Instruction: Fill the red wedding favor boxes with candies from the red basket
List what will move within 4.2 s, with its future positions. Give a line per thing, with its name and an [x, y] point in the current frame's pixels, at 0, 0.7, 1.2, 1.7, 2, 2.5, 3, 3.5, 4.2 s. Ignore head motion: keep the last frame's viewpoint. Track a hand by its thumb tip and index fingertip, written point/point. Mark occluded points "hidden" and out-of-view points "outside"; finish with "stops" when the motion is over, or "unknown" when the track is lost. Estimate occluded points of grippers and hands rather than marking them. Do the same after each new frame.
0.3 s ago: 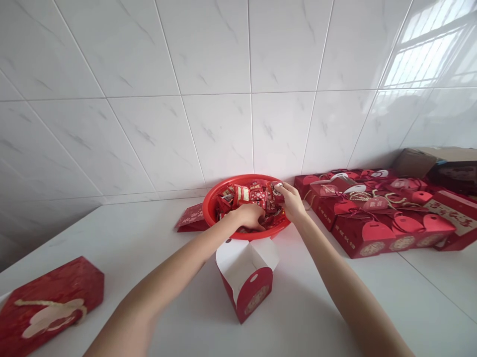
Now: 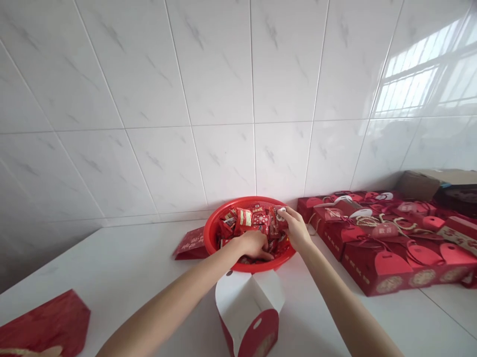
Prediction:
left hand: [268, 259]/[258, 258] [262, 261]/[266, 266] [262, 265]/[258, 266] [259, 264]/[264, 262] [258, 260]/[262, 262] [263, 229]/[269, 220] [261, 216]/[261, 206] [264, 210]/[266, 206] [259, 234]/[262, 234]

